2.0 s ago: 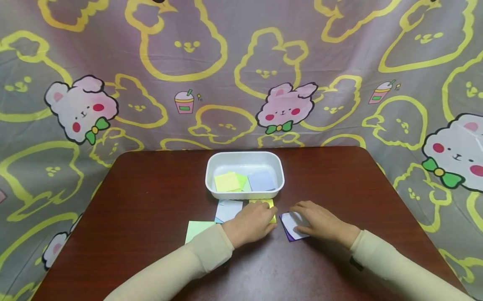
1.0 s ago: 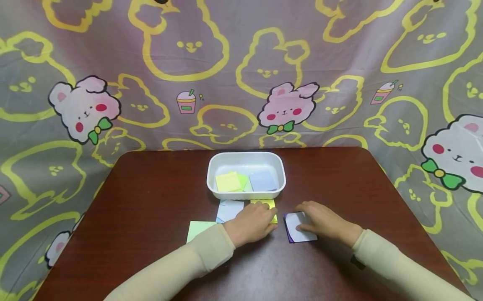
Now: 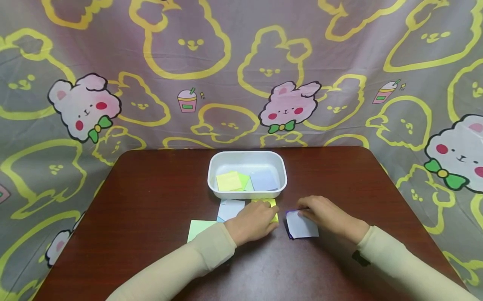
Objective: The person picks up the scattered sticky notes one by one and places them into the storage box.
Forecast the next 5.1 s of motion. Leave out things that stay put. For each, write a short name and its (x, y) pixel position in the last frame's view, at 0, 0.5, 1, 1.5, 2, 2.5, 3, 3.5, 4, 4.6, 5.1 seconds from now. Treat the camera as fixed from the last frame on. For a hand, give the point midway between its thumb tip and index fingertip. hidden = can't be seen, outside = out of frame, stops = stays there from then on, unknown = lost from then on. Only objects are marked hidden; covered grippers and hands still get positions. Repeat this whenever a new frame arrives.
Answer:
lavender and purple sticky note pad: (303, 224) (301, 219) (304, 217) (306, 213) (308, 209) (310, 207) (311, 203) (310, 201) (308, 198) (307, 195) (306, 192)
left hand: (276, 220) (277, 218) (280, 218) (284, 217) (286, 215) (286, 213) (287, 209) (286, 203) (285, 198) (283, 195) (282, 191)
right hand: (299, 214) (298, 211) (300, 207) (304, 205) (307, 201) (308, 199) (309, 197) (309, 195) (307, 191) (306, 188) (305, 186)

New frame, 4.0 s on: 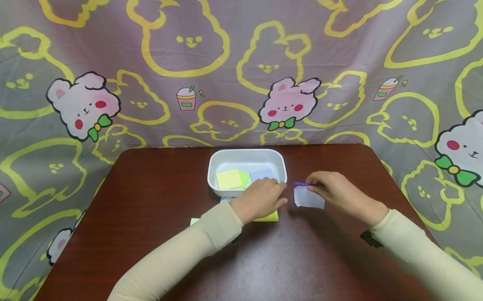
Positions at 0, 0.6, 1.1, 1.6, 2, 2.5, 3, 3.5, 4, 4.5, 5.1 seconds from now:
lavender and purple sticky note pad: (309, 196) (308, 193) (306, 190) (303, 187) (303, 183) (300, 179) (295, 176) (292, 175) (286, 173) (282, 172) (277, 170)
left hand: (285, 196) (283, 193) (282, 190) (280, 184) (278, 183) (274, 181) (271, 179) (268, 177) (265, 174) (261, 173) (257, 171)
right hand: (308, 189) (307, 186) (305, 184) (302, 181) (302, 175) (299, 172) (294, 170) (290, 169) (284, 167) (280, 165) (277, 163)

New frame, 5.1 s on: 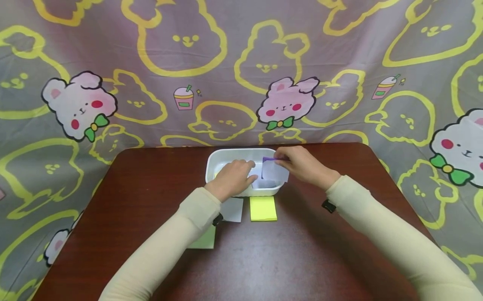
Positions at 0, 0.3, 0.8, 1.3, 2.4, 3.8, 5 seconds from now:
lavender and purple sticky note pad: (275, 170) (274, 170) (272, 171) (269, 171) (264, 178) stops
left hand: (255, 171) (254, 171) (251, 171) (250, 171) (246, 177) (244, 177) (240, 173)
right hand: (275, 163) (273, 163) (270, 163) (267, 164) (262, 173) (260, 174) (252, 175)

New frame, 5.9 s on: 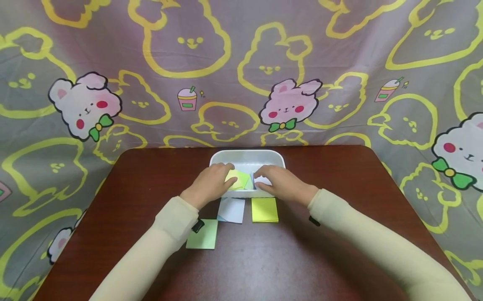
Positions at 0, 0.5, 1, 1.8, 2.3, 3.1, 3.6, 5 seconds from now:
left hand: (235, 174) (226, 175) (220, 181) (212, 193) (212, 204) (205, 228) (205, 231) (202, 232)
right hand: (255, 182) (250, 189) (247, 198) (245, 213) (241, 223) stops

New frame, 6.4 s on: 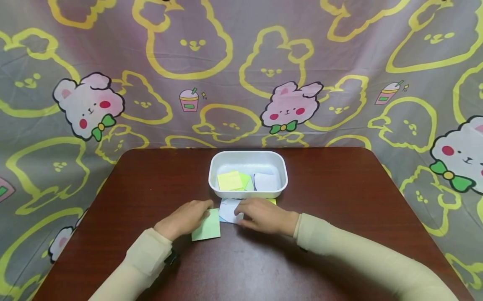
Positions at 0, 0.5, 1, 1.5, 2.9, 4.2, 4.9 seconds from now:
pale green sticky note pad: (205, 225) (207, 222) (207, 219) (206, 215) (209, 194) (214, 180) (217, 175)
left hand: (209, 214) (209, 212) (210, 209) (209, 205) (212, 184) (216, 167) (219, 162)
right hand: (236, 220) (236, 217) (237, 215) (236, 213) (238, 209) (240, 204) (240, 202)

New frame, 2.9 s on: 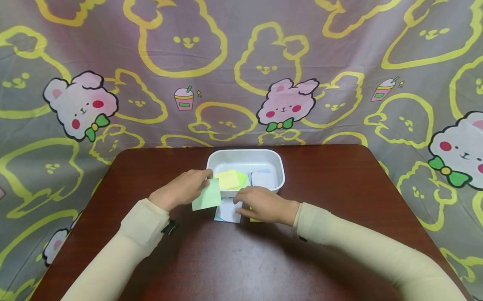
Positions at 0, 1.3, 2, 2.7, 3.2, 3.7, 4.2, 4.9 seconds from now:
pale green sticky note pad: (206, 194) (211, 179) (214, 174) (217, 174) (220, 173) (222, 172) (223, 171) (226, 174)
left hand: (208, 183) (212, 167) (215, 161) (219, 161) (223, 160) (225, 160) (227, 159) (230, 164)
right hand: (235, 209) (237, 203) (237, 201) (239, 196) (242, 191) (244, 189) (246, 186) (247, 185)

